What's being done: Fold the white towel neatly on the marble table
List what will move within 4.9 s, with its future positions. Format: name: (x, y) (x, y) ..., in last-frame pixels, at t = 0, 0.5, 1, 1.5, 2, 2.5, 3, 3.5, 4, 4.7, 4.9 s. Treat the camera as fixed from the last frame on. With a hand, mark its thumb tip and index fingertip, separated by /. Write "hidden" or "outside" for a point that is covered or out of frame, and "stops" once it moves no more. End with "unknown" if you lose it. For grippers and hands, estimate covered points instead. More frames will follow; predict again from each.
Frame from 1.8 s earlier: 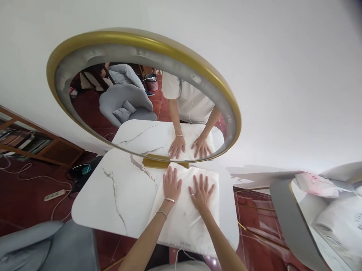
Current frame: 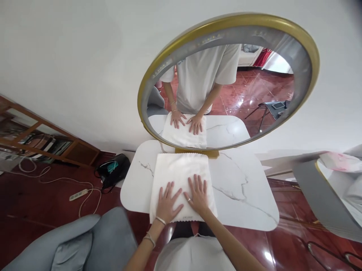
white towel: (182, 187) (175, 184) (161, 171) (148, 176) (156, 177) (150, 186) (170, 193) (197, 192) (175, 184) (235, 197) (238, 199)
left hand: (181, 204)/(182, 189) (163, 170)/(163, 162) (158, 148)/(156, 142) (141, 160)/(136, 154) (156, 155)/(154, 147) (142, 176)/(137, 167) (161, 189)/(159, 179) (196, 195)/(193, 180) (174, 184)/(170, 173) (232, 202)/(232, 185) (237, 207)/(236, 188)
right hand: (186, 191)/(189, 178) (178, 168)/(179, 157) (165, 153)/(168, 146) (145, 162)/(144, 153) (157, 160)/(158, 152) (146, 172)/(142, 168) (166, 188)/(163, 174) (195, 181)/(194, 170) (171, 172)/(172, 160) (232, 188)/(241, 177) (236, 192)/(246, 181)

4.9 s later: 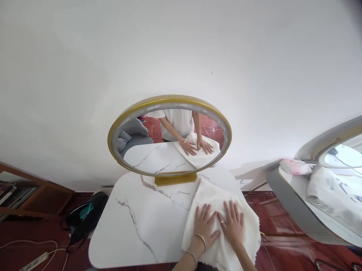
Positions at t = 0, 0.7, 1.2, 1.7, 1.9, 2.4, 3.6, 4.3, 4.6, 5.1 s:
white towel: (221, 224) (196, 225) (201, 235) (202, 239) (204, 242) (189, 245) (191, 126) (173, 128) (188, 126) (199, 139)
left hand: (221, 233)/(217, 211) (173, 195)/(171, 191) (177, 199)/(177, 196) (173, 207)/(174, 207) (173, 210)/(175, 212) (158, 211)/(160, 215) (167, 107)/(161, 88) (145, 115)/(137, 99) (187, 107)/(186, 95) (224, 138)/(229, 137)
right hand: (219, 215)/(225, 202) (206, 226)/(202, 213) (209, 219)/(206, 204) (190, 204)/(184, 195) (184, 212)/(179, 205) (216, 216)/(217, 214) (213, 115)/(220, 98) (175, 109)/(162, 97) (206, 113)/(200, 100) (226, 148)/(225, 142)

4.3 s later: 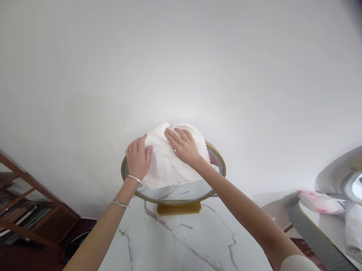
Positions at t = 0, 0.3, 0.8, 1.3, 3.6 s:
white towel: (173, 156) (184, 154) (198, 166) (211, 168) (183, 199)
left hand: (151, 146)/(148, 135) (183, 140)/(183, 131) (219, 165)/(225, 164) (206, 167)/(211, 166) (168, 204)/(169, 202)
right hand: (174, 142)/(164, 133) (199, 144)/(194, 135) (225, 175)/(225, 169) (225, 174)/(224, 171) (186, 195)/(190, 201)

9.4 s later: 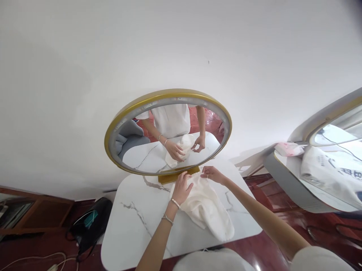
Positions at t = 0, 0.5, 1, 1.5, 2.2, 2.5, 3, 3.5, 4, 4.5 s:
white towel: (203, 205) (206, 202) (208, 184) (247, 211) (224, 205) (221, 196) (219, 188) (227, 189) (231, 206) (223, 188)
left hand: (191, 183)/(192, 178) (182, 193)/(180, 193) (176, 184)/(173, 187) (194, 210)/(190, 209) (207, 184)/(205, 176) (204, 174)/(197, 167) (203, 168)/(199, 165) (220, 172)/(218, 162) (219, 185)/(219, 175) (227, 173)/(227, 165)
right hand: (199, 177)/(204, 175) (215, 174)/(218, 173) (249, 165)/(248, 158) (313, 197)/(302, 182) (224, 186)/(222, 177) (215, 180)/(212, 171) (206, 168)/(202, 163) (227, 173)/(225, 165) (236, 199)/(233, 186) (229, 184)/(228, 172)

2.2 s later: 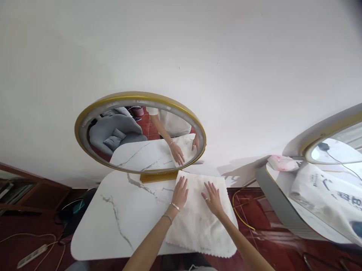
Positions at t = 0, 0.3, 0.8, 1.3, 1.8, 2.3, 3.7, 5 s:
white towel: (199, 214) (200, 204) (199, 196) (207, 198) (206, 216) (203, 195) (180, 216) (127, 203)
left hand: (186, 190)/(187, 181) (187, 179)/(182, 171) (187, 172)/(185, 169) (203, 179)/(203, 169) (199, 192)/(201, 182) (210, 181)/(211, 173) (168, 189)/(168, 181) (129, 178)/(128, 173)
right hand: (203, 194)/(203, 184) (197, 187)/(196, 176) (190, 173)/(187, 168) (211, 181)/(210, 172) (213, 210)/(212, 196) (210, 193)/(211, 180) (190, 196)/(189, 191) (132, 178)/(135, 174)

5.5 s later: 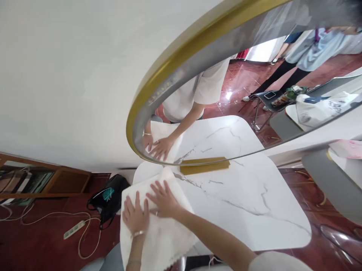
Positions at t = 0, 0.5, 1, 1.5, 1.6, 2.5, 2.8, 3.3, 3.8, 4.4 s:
white towel: (158, 220) (164, 220) (158, 226) (208, 222) (222, 219) (183, 220) (210, 219) (261, 214) (255, 183) (263, 205)
left hand: (145, 200)/(137, 192) (150, 204)/(142, 197) (144, 215)/(137, 205) (200, 207)/(194, 195) (214, 205)/(210, 191) (172, 220)/(168, 207) (196, 214)/(192, 201) (247, 200)/(245, 185) (244, 171)/(239, 161) (249, 189)/(243, 179)
right hand: (150, 213)/(146, 195) (158, 221)/(153, 202) (152, 217)/(147, 204) (205, 207)/(200, 195) (219, 204)/(215, 192) (189, 265)/(180, 229) (213, 253)/(205, 222) (260, 211)/(271, 198) (255, 173)/(256, 162) (265, 198)/(266, 184)

